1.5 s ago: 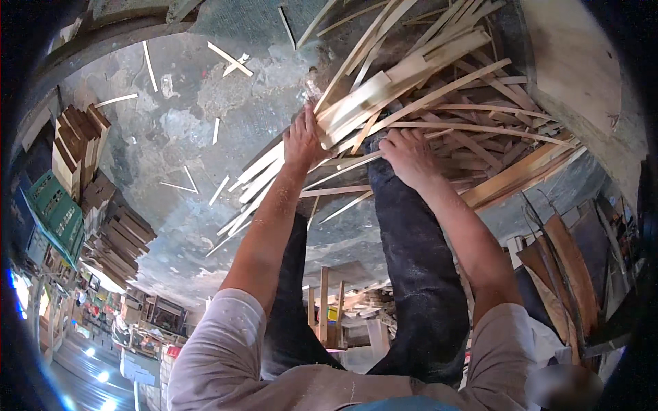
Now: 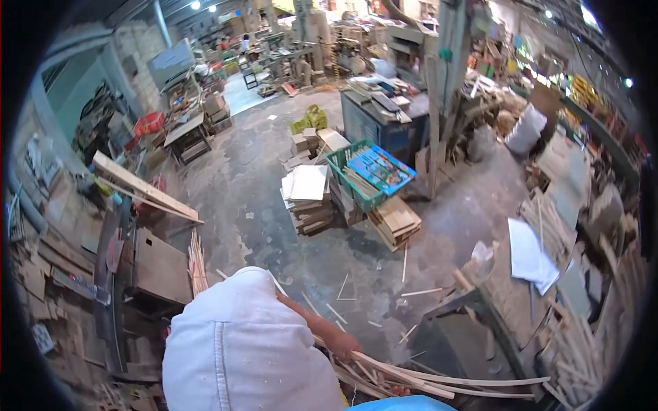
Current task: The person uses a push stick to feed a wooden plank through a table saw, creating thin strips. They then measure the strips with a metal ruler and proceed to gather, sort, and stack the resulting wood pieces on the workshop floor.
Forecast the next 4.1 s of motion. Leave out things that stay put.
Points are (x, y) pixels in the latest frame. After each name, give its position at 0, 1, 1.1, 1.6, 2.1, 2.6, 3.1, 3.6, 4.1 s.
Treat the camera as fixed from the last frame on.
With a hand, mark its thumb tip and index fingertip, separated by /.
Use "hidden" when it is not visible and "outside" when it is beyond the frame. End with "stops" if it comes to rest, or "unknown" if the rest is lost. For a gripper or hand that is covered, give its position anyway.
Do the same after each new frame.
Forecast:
thick bundle of wooden strips: (396, 376) (424, 312) (421, 310) (443, 288) (439, 256) (442, 257) (463, 226) (431, 212) (454, 214)
left hand: (343, 364)/(354, 362) (345, 336)/(355, 334) (338, 333)/(348, 331) (336, 293)/(344, 284) (348, 302)/(366, 280) (357, 303)/(374, 286) (374, 205)/(390, 192) (407, 153)/(419, 166) (453, 204)/(450, 200)
right hand: (422, 382)/(427, 373) (470, 309)/(483, 305) (482, 302)/(491, 297) (463, 277)/(479, 274) (420, 261)/(449, 251) (417, 258)/(450, 253) (417, 253)/(445, 240) (397, 241)/(407, 233) (404, 254)/(416, 236)

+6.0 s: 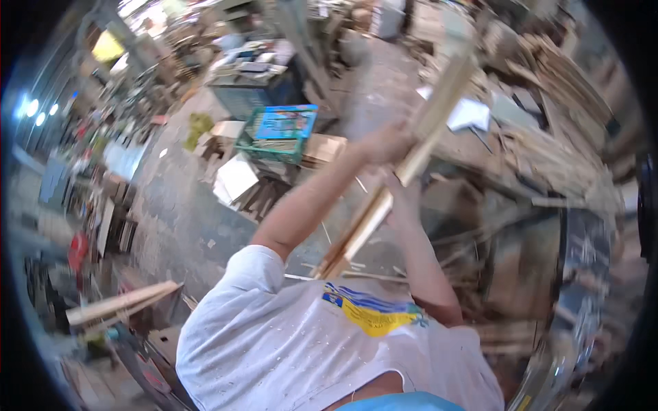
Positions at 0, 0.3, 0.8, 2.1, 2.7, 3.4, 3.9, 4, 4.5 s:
thick bundle of wooden strips: (401, 164) (411, 155) (416, 165) (464, 218) (535, 203) (541, 164) hidden hidden hidden
left hand: (420, 138)/(420, 137) (429, 131)/(422, 129) (443, 140)/(429, 130) (422, 249)/(429, 224) (474, 219)/(475, 200) (578, 171)/(585, 165) (564, 219)/(568, 212) (539, 233)/(544, 226) (348, 284)/(345, 281)
right hand: (390, 178)/(400, 168) (388, 179)/(400, 166) (395, 180)/(400, 170) (475, 217)/(464, 204) (470, 269)/(464, 267) (428, 351)/(423, 352) (443, 329)/(439, 330) (444, 316)/(442, 319) (438, 260)/(444, 269)

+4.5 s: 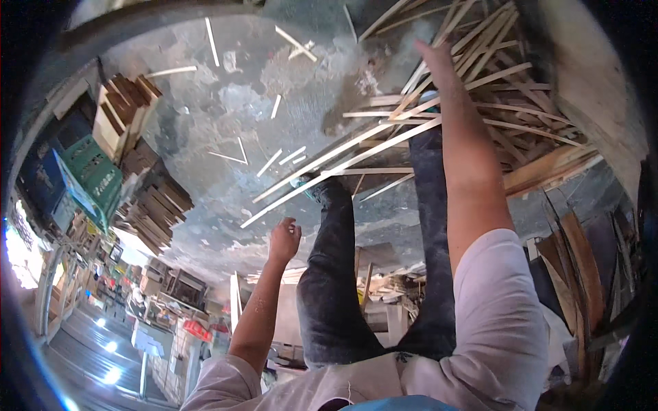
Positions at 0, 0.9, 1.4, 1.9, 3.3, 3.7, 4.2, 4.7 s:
small bunch of uneven-length wooden strips: hidden (374, 97) (338, 128) (320, 127) (291, 114) (329, 152) (277, 223) (259, 251)
long thin wooden strip: hidden hidden hidden hidden outside outside (377, 36) (314, 65)
left hand: (300, 227)/(295, 221) (352, 136)/(342, 122) (331, 161)/(317, 149) (315, 125)/(309, 119) (294, 191)/(288, 187) (313, 222)/(303, 218) (286, 301)/(283, 301) (290, 316)/(289, 319)
right hand: (417, 41)/(441, 44) (302, 218)/(300, 204) (423, 127)/(424, 121) (283, 113)/(286, 111) (355, 137)/(360, 134) (385, 21)/(417, 21) (370, 33)/(362, 42) (454, 41)/(486, 49)

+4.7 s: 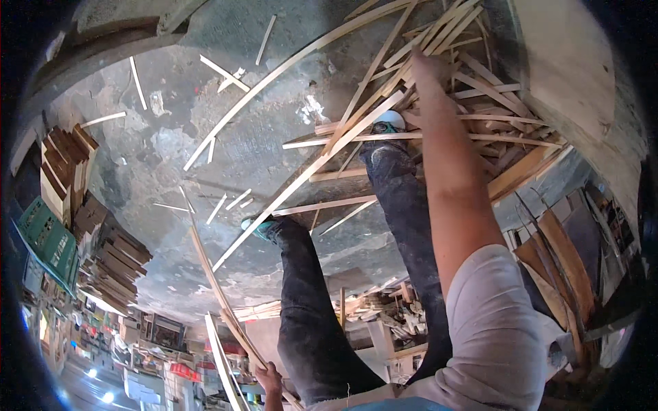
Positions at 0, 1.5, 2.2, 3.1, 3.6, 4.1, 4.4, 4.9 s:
small bunch of uneven-length wooden strips: (224, 303) (214, 275) (225, 263) (252, 261) (247, 246) (183, 284) (176, 325) hidden
bunch of short wooden strips: (437, 43) (344, 139) (415, 72) (396, 121) (337, 107) (630, 242) hidden hidden
long thin wooden strip: (306, 175) (261, 199) (204, 162) (204, 162) (204, 162) (204, 162) (204, 162) hidden
left hand: (270, 363)/(269, 367) (279, 370)/(280, 373) (283, 362)/(279, 363) (285, 355)/(282, 356) (287, 353)/(282, 352) (258, 389)/(253, 388) (246, 396)/(241, 392) unknown
right hand: (410, 47)/(446, 52) (325, 147)/(334, 147) (410, 70)/(417, 64) (423, 137)/(420, 116) (384, 135)/(388, 115) (508, 283)/(520, 231) unknown

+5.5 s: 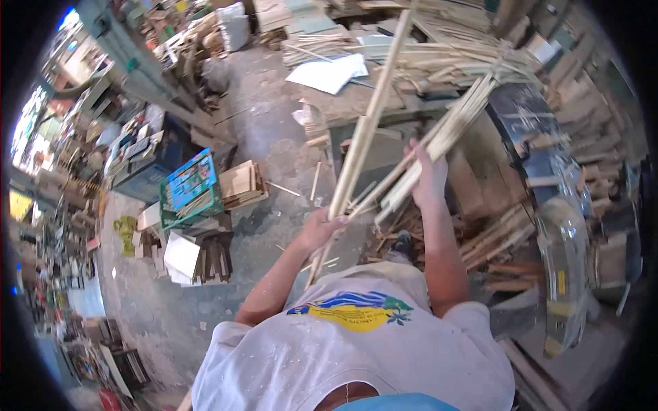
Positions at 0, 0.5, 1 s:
small bunch of uneven-length wooden strips: (360, 149) (424, 161) (417, 142)
bunch of short wooden strips: (434, 149) (408, 196) (407, 182)
left hand: (346, 218)/(348, 218) (406, 194)/(398, 192) (406, 201)/(402, 191)
right hand: (418, 150)/(421, 143) (414, 178)/(414, 169) (409, 162)/(408, 149)

